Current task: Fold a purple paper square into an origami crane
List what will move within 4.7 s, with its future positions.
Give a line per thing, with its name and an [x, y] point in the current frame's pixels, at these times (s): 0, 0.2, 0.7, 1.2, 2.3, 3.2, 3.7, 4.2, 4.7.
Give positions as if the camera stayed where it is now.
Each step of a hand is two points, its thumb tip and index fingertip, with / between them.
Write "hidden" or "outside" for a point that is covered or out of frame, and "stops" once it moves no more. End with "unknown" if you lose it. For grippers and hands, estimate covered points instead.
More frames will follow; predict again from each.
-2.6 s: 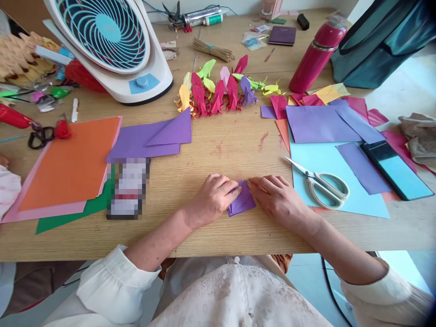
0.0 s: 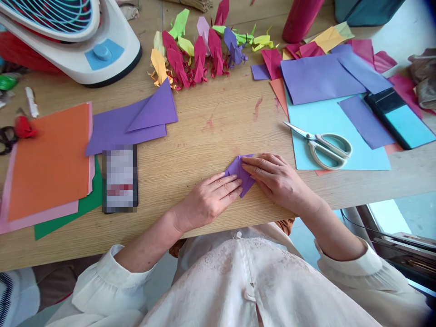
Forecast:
left hand: [230, 198]/[244, 193] [231, 199]/[244, 192] [232, 200]/[238, 195] [226, 200]/[239, 192] [221, 168]/[238, 164] [231, 164]/[237, 164] [237, 158]/[233, 158] [237, 159]/[234, 136] [234, 165]/[234, 123]
right hand: [254, 177]/[239, 169] [255, 184]/[239, 178] [253, 192]/[239, 184] [254, 198]/[238, 188] [248, 199]/[239, 187] stops

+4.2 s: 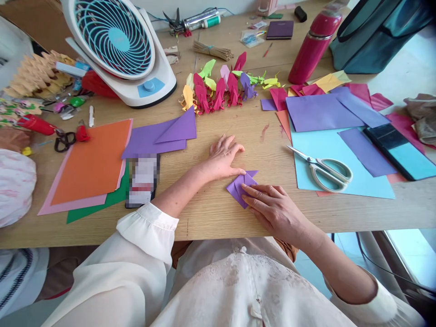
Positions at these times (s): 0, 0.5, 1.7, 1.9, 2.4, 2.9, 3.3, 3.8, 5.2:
folded purple origami paper: [241, 188] [241, 188] [242, 188] [241, 188] [244, 188] [242, 188] [242, 188] [243, 186] [244, 178]
left hand: [243, 174]/[242, 154] [241, 179]/[243, 143] [225, 191]/[229, 145] [220, 192]/[231, 147] [236, 195]/[235, 149] [236, 185]/[234, 146] [238, 176]/[234, 157] [253, 170]/[243, 173] [242, 159]/[238, 166]
right hand: [253, 208]/[242, 200] [253, 210]/[242, 199] [253, 210]/[242, 200] [253, 210]/[242, 200] [254, 209]/[242, 200] [254, 209]/[241, 202] [255, 209]/[243, 201] [259, 208]/[246, 199] [241, 158]/[247, 163]

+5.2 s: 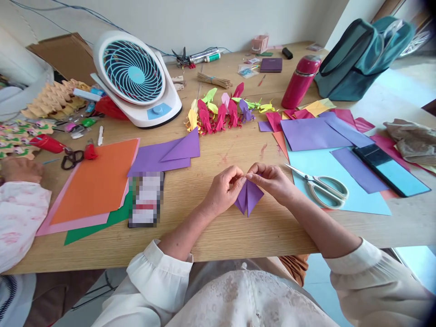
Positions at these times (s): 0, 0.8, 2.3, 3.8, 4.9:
folded purple origami paper: [248, 195] [252, 185] [246, 174] [247, 179] [247, 179]
left hand: [246, 177]/[241, 184] [239, 175]/[239, 183] [239, 176]/[240, 175] [244, 178]/[238, 182] [242, 177]/[237, 181]
right hand: [245, 178]/[250, 181] [256, 165]/[258, 172] [252, 168]/[253, 175] [243, 177]/[246, 181] [258, 160]/[251, 162]

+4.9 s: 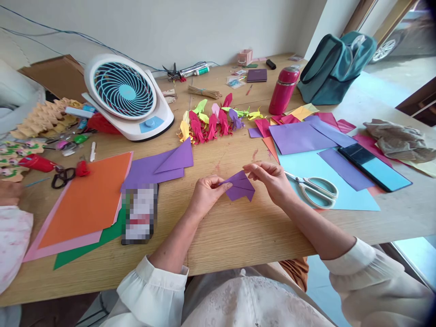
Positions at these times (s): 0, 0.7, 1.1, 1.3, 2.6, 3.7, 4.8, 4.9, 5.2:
folded purple origami paper: [239, 186] [235, 181] [236, 189] [234, 191] [241, 207] [234, 207] [233, 203] stops
left hand: [235, 185]/[230, 189] [229, 179]/[226, 184] [227, 188]/[219, 197] [225, 192]/[216, 203] [234, 214]/[238, 212] [229, 221]/[230, 220] [227, 214]/[226, 212] stops
right hand: [248, 167]/[242, 169] [240, 179]/[246, 186] [242, 184]/[241, 180] [241, 184]/[240, 180] [256, 199]/[250, 200] [245, 216]/[245, 219] [241, 207]/[246, 212] stops

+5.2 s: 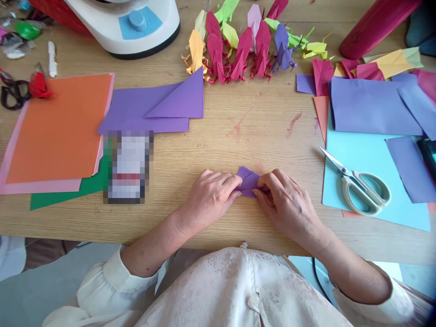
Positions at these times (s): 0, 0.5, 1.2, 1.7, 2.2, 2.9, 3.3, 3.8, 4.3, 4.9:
left hand: [238, 191]/[237, 189] [228, 190]/[234, 191] [233, 219]/[247, 195] [235, 224]/[247, 195] [234, 228]/[247, 195] [249, 227]/[250, 194] [257, 225]/[252, 193] [258, 217]/[251, 194] [248, 212]/[249, 194] [236, 208]/[241, 194]
right hand: [257, 189]/[261, 193] [257, 188]/[257, 191] [260, 187]/[258, 191] [268, 214]/[258, 197] [268, 212]/[257, 193] [263, 208]/[253, 205] [263, 212]/[251, 200] [261, 217]/[250, 199] [258, 212]/[251, 197] [260, 213]/[254, 197]

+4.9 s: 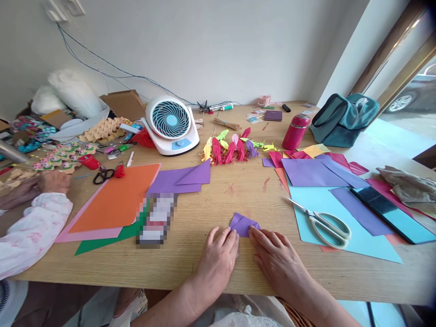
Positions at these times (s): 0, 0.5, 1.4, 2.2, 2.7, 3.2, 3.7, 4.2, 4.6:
left hand: [236, 248]/[239, 237] [224, 248]/[232, 235] [217, 248]/[228, 234] [245, 254]/[252, 238] [244, 254]/[251, 238] [234, 256]/[241, 238] [230, 258]/[240, 239] [234, 249]/[240, 238] [234, 239]/[238, 233]
right hand: [256, 252]/[248, 236] [254, 251]/[247, 234] [243, 250]/[246, 234] [246, 250]/[247, 233] [251, 253]/[247, 235] [253, 255]/[248, 233] [261, 250]/[251, 231] [252, 223]/[251, 208] [250, 221]/[250, 217]

